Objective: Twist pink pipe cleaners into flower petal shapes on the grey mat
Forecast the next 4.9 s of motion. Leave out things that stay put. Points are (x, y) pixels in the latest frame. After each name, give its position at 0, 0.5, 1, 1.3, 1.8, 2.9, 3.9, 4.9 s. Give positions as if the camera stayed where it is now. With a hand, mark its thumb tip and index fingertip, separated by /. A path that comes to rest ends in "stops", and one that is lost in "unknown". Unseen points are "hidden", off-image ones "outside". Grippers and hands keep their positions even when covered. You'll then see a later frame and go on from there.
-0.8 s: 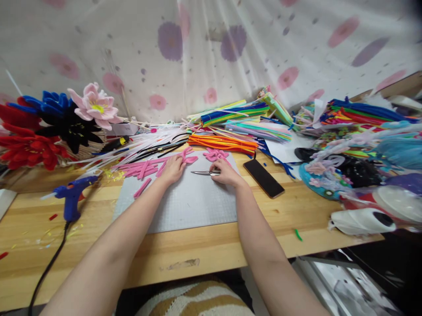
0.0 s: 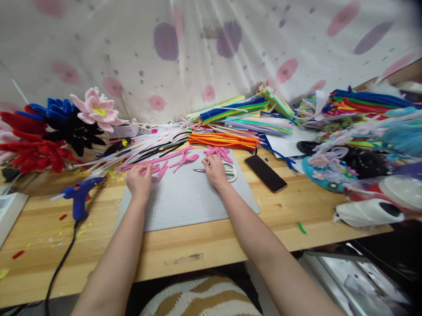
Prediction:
long pink pipe cleaner: (165, 157) (165, 157) (165, 157) (165, 157) (165, 157) (166, 157) (174, 175) (179, 178)
short pink pipe cleaner piece: hidden hidden (141, 165) (180, 172) (187, 180) (180, 181) stops
left hand: (151, 164)/(152, 168) (141, 173)/(139, 174) (140, 172)/(141, 172) (173, 180)/(173, 181) (155, 175)/(156, 173) (148, 148)/(150, 147) (177, 169)/(181, 171) (184, 175)/(188, 179)
right hand: (205, 160)/(202, 163) (201, 162)/(203, 167) (199, 165)/(200, 168) (182, 173)/(182, 167) (185, 172)/(186, 171) (188, 168)/(186, 159) (174, 166)/(178, 169) (176, 170)/(183, 172)

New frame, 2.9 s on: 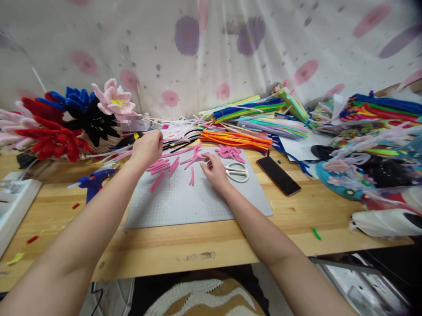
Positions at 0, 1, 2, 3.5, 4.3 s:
long pink pipe cleaner: (178, 152) (186, 171) (191, 175) (191, 175) (177, 177)
left hand: (162, 142)/(163, 141) (189, 165)/(193, 167) (196, 171)/(200, 175) (193, 177)/(190, 182) (160, 145)/(162, 138)
right hand: (200, 164)/(199, 155) (188, 161)/(191, 165) (189, 166)/(195, 168) (194, 158)/(195, 162) (188, 168)/(190, 168)

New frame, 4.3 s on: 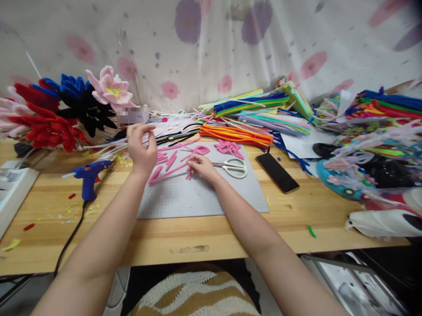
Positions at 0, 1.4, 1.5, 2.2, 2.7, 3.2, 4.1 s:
long pink pipe cleaner: (174, 171) (163, 159) (164, 158) (169, 157) (171, 154) (165, 155) (157, 166)
short pink pipe cleaner piece: (189, 173) (186, 159) (186, 158) (188, 162) (181, 165) (180, 163) (172, 175)
left hand: (156, 137)/(159, 130) (172, 160)/(167, 159) (173, 160)/(168, 159) (176, 158)/(172, 159) (180, 157)/(178, 157) (162, 147)/(162, 153) (138, 150)/(142, 152)
right hand: (185, 162)/(187, 162) (194, 167)/(187, 159) (193, 166)/(187, 159) (187, 156)/(187, 152) (183, 162)/(180, 158) (176, 167)/(175, 166) (171, 176)/(179, 183)

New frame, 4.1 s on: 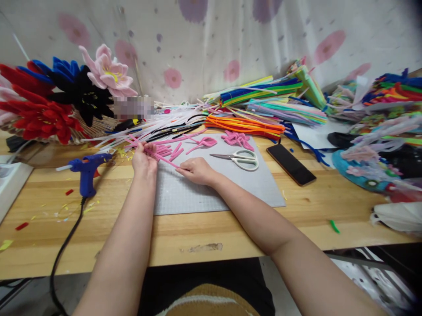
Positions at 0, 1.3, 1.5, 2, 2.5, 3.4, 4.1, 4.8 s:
long pink pipe cleaner: (160, 158) (147, 146) (145, 145) (168, 151) (184, 154) (188, 157) (191, 159) (189, 155)
short pink pipe cleaner piece: (177, 168) (165, 164) (165, 166) (176, 180) (180, 182) stops
short pink pipe cleaner piece: (177, 154) (177, 154) (175, 157) (182, 164) stops
left hand: (139, 141)/(144, 143) (159, 151)/(156, 155) (160, 153)/(155, 157) (179, 164)/(173, 165) (188, 166)/(181, 165) (189, 168)/(186, 162) (187, 169)/(186, 162) (188, 167)/(181, 159)
right hand: (177, 169)/(185, 177) (183, 153)/(180, 150) (182, 153)/(179, 152) (186, 160)/(186, 158) (187, 164)/(185, 155) (196, 150)/(195, 145) (199, 150)/(201, 146) (191, 150)/(197, 144)

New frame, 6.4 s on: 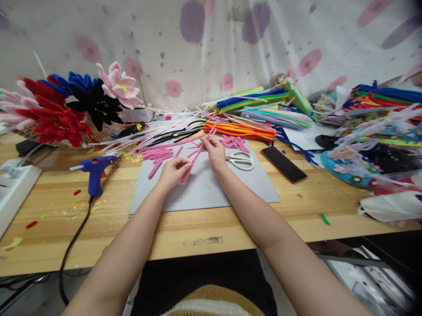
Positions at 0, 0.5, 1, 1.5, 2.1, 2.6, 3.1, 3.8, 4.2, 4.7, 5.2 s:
long pink pipe cleaner: (197, 154) (198, 153) (179, 150) (174, 149) (173, 151) (151, 150) (154, 149) (180, 158) (177, 158) (179, 158) (185, 158)
short pink pipe cleaner piece: (185, 176) (186, 176) (181, 171) (182, 172) (185, 171) (168, 165) (173, 168) (181, 183) (182, 180) (184, 180) (186, 185)
short pink pipe cleaner piece: (186, 174) (187, 174) (181, 170) (182, 170) (185, 171) (168, 164) (172, 167) (181, 182) (182, 179) (185, 179) (186, 184)
short pink pipe cleaner piece: (179, 152) (179, 152) (179, 152) (179, 152) (179, 152) (179, 152) (175, 150) (185, 165) (188, 159) (189, 159) (196, 152)
left hand: (193, 164)/(191, 166) (193, 163)/(191, 168) (181, 151)/(183, 152) (181, 155)/(180, 153) (183, 159)/(180, 159) (163, 153)/(157, 150) (167, 154)/(165, 151) (189, 168)/(185, 164) (186, 163)/(181, 161) (190, 164)/(183, 161) (191, 170)/(188, 157)
right hand: (202, 137)/(202, 144) (203, 137)/(205, 144) (192, 146)/(202, 134) (179, 164)/(183, 163) (179, 166)/(183, 164) (178, 166)/(179, 165) (177, 154)/(175, 154) (187, 167)/(188, 166) (189, 159)/(193, 152) (195, 155)/(196, 150) (206, 145)/(210, 142)

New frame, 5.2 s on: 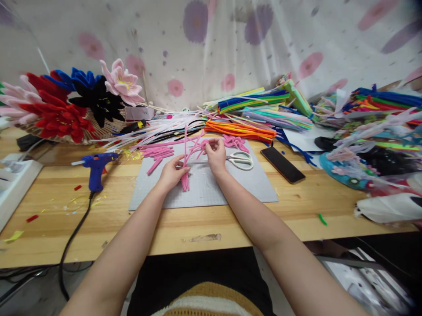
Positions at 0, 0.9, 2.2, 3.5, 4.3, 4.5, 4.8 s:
long pink pipe cleaner: (185, 156) (187, 158) (177, 156) (176, 151) (170, 150) stops
short pink pipe cleaner piece: (185, 183) (183, 185) (169, 185) (181, 170) stops
short pink pipe cleaner piece: (186, 182) (184, 184) (170, 184) (182, 170) stops
short pink pipe cleaner piece: (196, 150) (192, 156) (174, 171) (180, 167) (180, 169) stops
left hand: (191, 168)/(188, 156) (190, 166)/(187, 161) (181, 157)/(184, 154) (171, 149)/(167, 144) (180, 156)/(177, 155) stops
right hand: (207, 144)/(210, 141) (198, 150)/(198, 147) (183, 166)/(182, 165) (183, 163)/(182, 167) (182, 164)/(183, 169) stops

